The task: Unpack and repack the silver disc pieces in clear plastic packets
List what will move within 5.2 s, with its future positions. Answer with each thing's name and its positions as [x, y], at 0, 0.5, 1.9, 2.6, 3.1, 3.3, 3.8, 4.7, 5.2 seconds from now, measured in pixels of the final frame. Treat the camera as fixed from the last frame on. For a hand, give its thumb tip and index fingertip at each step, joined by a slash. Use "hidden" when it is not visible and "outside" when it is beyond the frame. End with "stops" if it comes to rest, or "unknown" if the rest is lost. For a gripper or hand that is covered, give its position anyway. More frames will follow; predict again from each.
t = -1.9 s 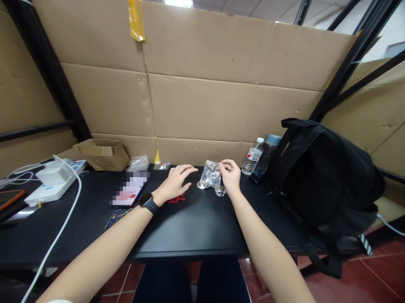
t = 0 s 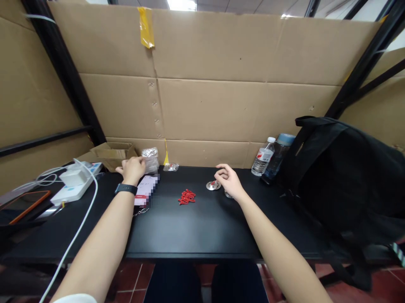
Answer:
silver disc: [213, 185] [212, 185] hidden [230, 191] [229, 191] [231, 194] stops
silver disc: hidden hidden hidden [216, 185] [216, 185] [216, 185] [208, 184] [209, 193] [226, 186]
small red stick piece: hidden hidden [207, 179] [192, 182] hidden hidden hidden hidden hidden
small red stick piece: hidden hidden hidden [216, 186] [216, 186] [216, 186] [208, 185] [208, 193] hidden
left hand: [145, 160]/[147, 160] [145, 156]/[144, 162] [206, 179]/[207, 180] [190, 178]/[190, 180] [186, 190]/[187, 192] [186, 191]/[186, 193] [199, 184]/[202, 183] [205, 188]/[205, 190] [191, 188]/[188, 189]
right hand: [216, 175]/[217, 168] [216, 185]/[212, 175] [206, 185]/[207, 176] [232, 194]/[229, 187] [230, 198]/[226, 189] [223, 192]/[219, 183] [211, 184]/[210, 184] [214, 197]/[213, 196] [224, 184]/[224, 180]

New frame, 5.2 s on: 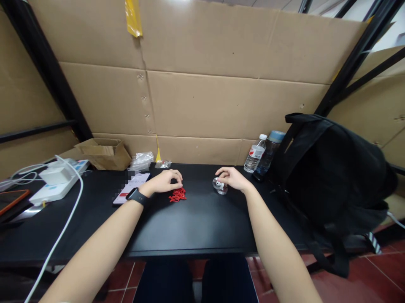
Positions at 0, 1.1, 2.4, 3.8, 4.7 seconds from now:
left hand: [183, 186]/[180, 187] [182, 198]/[185, 195] [184, 186]/[185, 186] [175, 174]/[169, 170] [176, 173]/[171, 168]
right hand: [215, 181]/[216, 177] [221, 186]/[220, 182] [220, 190]/[219, 185] stops

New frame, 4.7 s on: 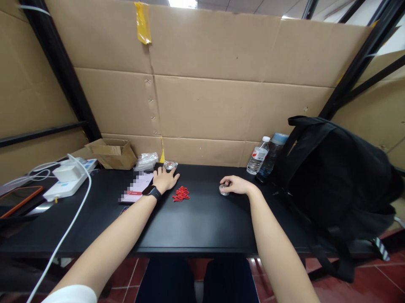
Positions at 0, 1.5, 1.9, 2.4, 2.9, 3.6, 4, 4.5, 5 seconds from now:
clear plastic packet: [170, 166] [202, 178] [202, 176] [207, 177] [208, 178] [209, 180] [212, 179] [215, 178] [216, 177]
silver disc: hidden [203, 179] [202, 179] [210, 177] [212, 178] [210, 180] [212, 182] stops
left hand: [180, 173]/[175, 168] [197, 184]/[203, 173] [197, 187]/[201, 185] [196, 189]/[200, 185] stops
right hand: [221, 191]/[220, 185] [204, 185]/[205, 178] [212, 174]/[209, 176] [215, 171]/[212, 169] [215, 172]/[212, 172] [218, 172]/[214, 171] [220, 170]/[217, 169] [220, 167]/[218, 167] [222, 166]/[219, 166]

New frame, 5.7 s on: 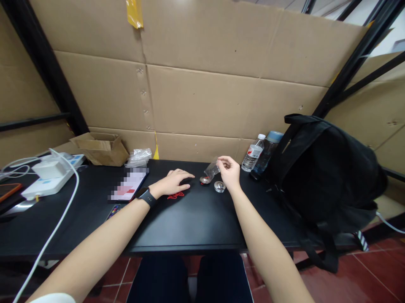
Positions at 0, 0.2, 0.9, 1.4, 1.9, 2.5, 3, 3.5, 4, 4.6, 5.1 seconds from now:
clear plastic packet: [212, 170] [210, 169] [202, 174] [194, 176] [197, 174] [193, 170] [195, 166] [153, 144] [145, 155] [141, 153] [141, 153]
left hand: [190, 185]/[195, 178] [193, 183]/[195, 162] [193, 175]/[198, 170] [190, 173]/[194, 173] [191, 172]/[192, 173] [188, 172]/[189, 173] [191, 174]/[191, 173] [150, 149]/[153, 148] [136, 161]/[140, 153] [169, 170]/[176, 168] [174, 174]/[181, 174]
right hand: [218, 161]/[218, 160] [217, 160]/[218, 160] [211, 163]/[211, 162] [200, 179]/[202, 162] [203, 178]/[202, 164] [199, 176]/[197, 173] [200, 174]/[198, 175] [203, 174]/[200, 172] [206, 175]/[203, 172] [203, 185]/[201, 178] [204, 186]/[203, 174]

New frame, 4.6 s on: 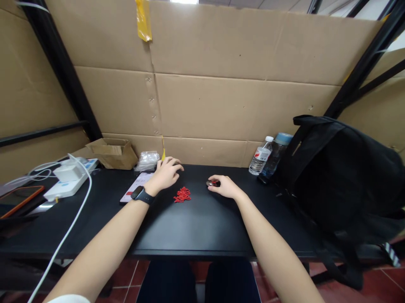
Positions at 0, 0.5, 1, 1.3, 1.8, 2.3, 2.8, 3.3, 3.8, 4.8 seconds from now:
silver disc: [211, 183] [211, 185] [203, 177] [202, 179] [203, 181] [205, 184] [223, 183] [225, 189] stops
small red stick piece: hidden hidden hidden hidden hidden [196, 183] [183, 186] hidden hidden hidden
left hand: [176, 173]/[183, 171] [181, 177]/[187, 178] [202, 182]/[203, 178] [200, 182]/[200, 182] [200, 186]/[200, 186] [195, 184]/[194, 185] [183, 188]/[182, 188] [180, 194]/[180, 194] [184, 184]/[185, 184] [185, 185]/[186, 185]
right hand: [210, 189]/[208, 181] [210, 190]/[209, 178] [203, 185]/[205, 172] [200, 188]/[202, 175] [202, 189]/[201, 176] [205, 193]/[200, 180] [225, 188]/[219, 179] [228, 194]/[221, 185] stops

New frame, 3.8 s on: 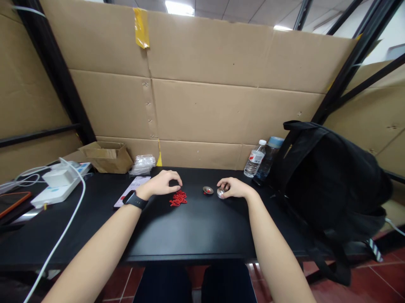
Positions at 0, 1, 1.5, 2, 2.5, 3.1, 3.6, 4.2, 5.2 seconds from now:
silver disc: [208, 190] [208, 190] [208, 190] [208, 190] [208, 190] [208, 190] [208, 190] [203, 188] [197, 190]
left hand: [180, 187]/[181, 187] [181, 189]/[182, 189] [179, 189]/[182, 189] [179, 189]/[182, 189] [178, 189]/[182, 189] [178, 190]/[182, 190] [178, 190]/[182, 190] [179, 190]/[182, 190] [191, 189]/[194, 191]
right hand: [223, 198]/[217, 188] [224, 199]/[216, 185] [225, 198]/[218, 189] [224, 199]/[218, 189] [224, 199]/[218, 189] [224, 200]/[217, 189] [221, 200]/[216, 189] [208, 192]/[206, 192] [200, 191]/[197, 191]

